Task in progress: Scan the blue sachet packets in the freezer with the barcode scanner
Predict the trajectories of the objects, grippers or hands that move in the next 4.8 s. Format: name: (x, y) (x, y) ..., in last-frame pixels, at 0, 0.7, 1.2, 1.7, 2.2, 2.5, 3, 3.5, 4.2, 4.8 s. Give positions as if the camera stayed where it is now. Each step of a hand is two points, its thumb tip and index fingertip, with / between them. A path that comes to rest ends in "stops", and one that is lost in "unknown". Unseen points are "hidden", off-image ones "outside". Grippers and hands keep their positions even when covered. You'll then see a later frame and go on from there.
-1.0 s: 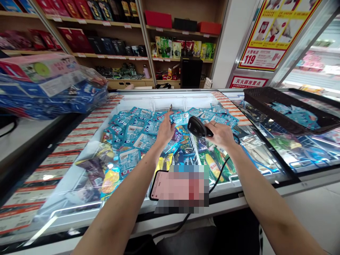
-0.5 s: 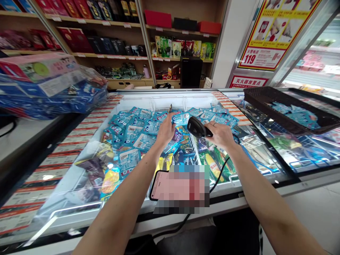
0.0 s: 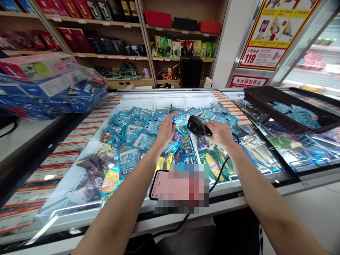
black handheld barcode scanner: (198, 127) (208, 118) (207, 119) (205, 120) (205, 121) (201, 123) (199, 126) (197, 126) (199, 125) (205, 121)
blue sachet packet: hidden hidden hidden (186, 132) (181, 124) (175, 120) (173, 119) (174, 117) (172, 118) hidden
left hand: (175, 125)/(177, 114) (168, 120)/(165, 109) (189, 132)/(192, 125) (187, 132)/(190, 131) (186, 130)/(182, 115) (174, 119)/(166, 113) (172, 118)/(163, 111) (173, 119)/(167, 112) (171, 119)/(166, 111) (191, 134)/(189, 132)
right hand: (205, 133)/(204, 126) (213, 126)/(215, 120) (212, 127)/(213, 120) (212, 128)/(212, 121) (210, 128)/(211, 122) (208, 130)/(208, 123) (207, 131)/(206, 124) (204, 132)/(204, 126) (207, 130)/(206, 124) (211, 128)/(211, 122)

